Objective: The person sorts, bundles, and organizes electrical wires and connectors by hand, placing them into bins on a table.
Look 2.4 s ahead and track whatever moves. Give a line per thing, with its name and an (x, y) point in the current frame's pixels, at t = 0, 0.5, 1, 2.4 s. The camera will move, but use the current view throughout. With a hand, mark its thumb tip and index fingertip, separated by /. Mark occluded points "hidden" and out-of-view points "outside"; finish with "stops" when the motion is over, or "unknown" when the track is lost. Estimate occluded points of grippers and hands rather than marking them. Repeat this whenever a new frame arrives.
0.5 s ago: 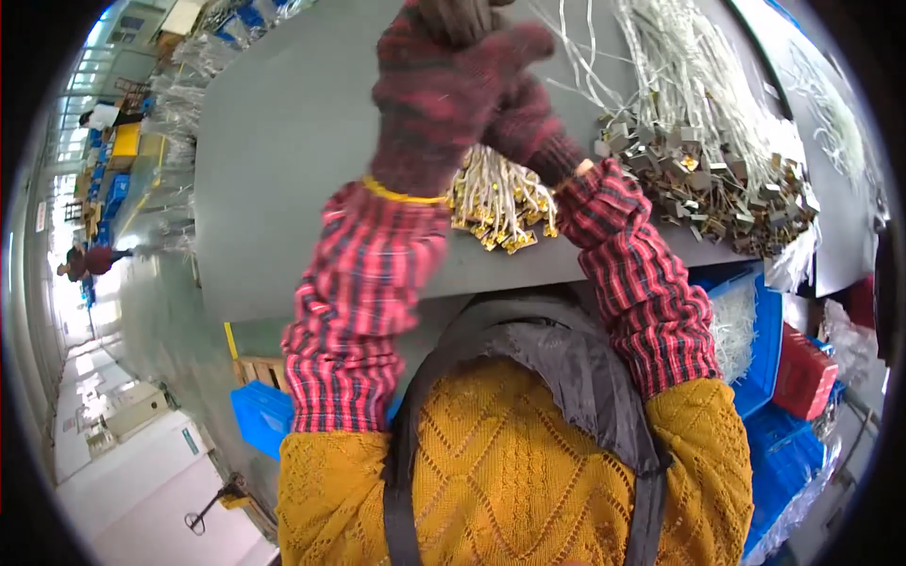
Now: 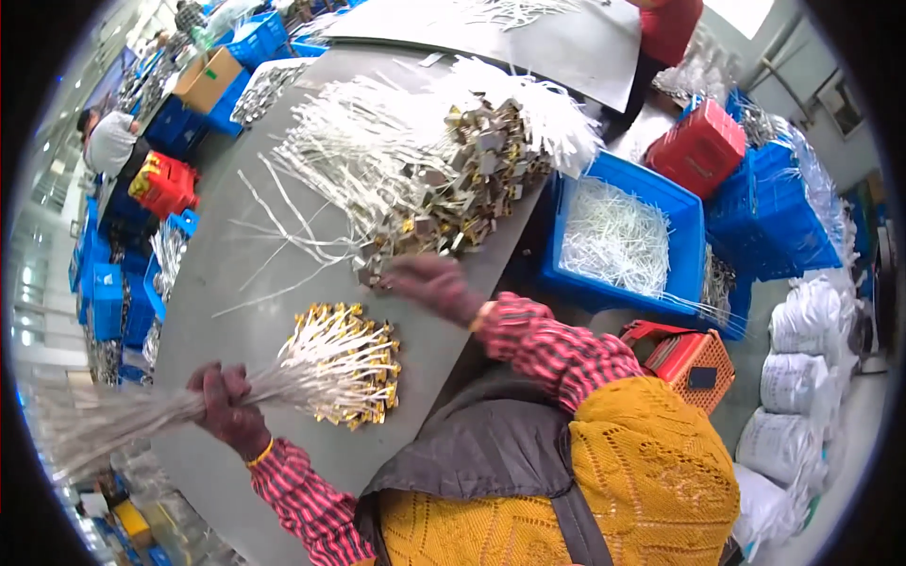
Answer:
bundle of white wires with yellow connectors: (269, 385) (254, 394) (227, 393) (242, 396)
bunch of white plastic tie strips: (545, 113) (548, 106) (521, 113) (554, 141)
left hand: (212, 370)/(215, 364) (207, 388)/(208, 379) (220, 371)/(216, 364) (211, 382)/(208, 370)
right hand: (398, 280)/(393, 261) (530, 154)/(531, 164) (384, 193)/(387, 185) (579, 236)/(578, 235)

